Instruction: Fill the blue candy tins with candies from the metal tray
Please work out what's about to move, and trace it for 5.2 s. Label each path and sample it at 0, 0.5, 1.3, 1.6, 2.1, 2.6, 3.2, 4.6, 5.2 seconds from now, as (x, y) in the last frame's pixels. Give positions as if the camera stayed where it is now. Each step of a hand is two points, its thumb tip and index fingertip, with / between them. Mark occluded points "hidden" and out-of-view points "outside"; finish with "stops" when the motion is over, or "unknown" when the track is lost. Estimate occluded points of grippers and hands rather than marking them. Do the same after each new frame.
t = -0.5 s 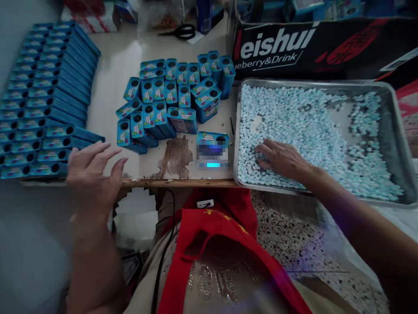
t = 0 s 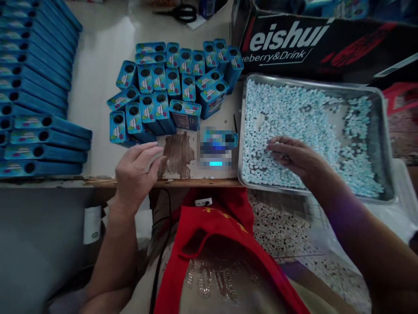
handful of pale blue candies: (274, 150) (236, 134) (284, 146) (278, 147) (267, 148) (251, 135) (282, 150) hidden hidden
left hand: (162, 156)/(164, 150) (172, 157)/(175, 153) (177, 151)/(177, 149) (205, 138)/(204, 138) (226, 139)/(229, 137) (190, 143)/(189, 136) (185, 147)/(182, 139) (202, 155)/(198, 134) (212, 154)/(218, 129)
right hand: (267, 144)/(271, 143) (224, 132)/(232, 130) (279, 134)/(286, 131) (269, 135)/(270, 136) (255, 135)/(254, 140) (225, 147)/(226, 138) (272, 139)/(276, 136) (252, 113)/(257, 114) (232, 103)/(241, 111)

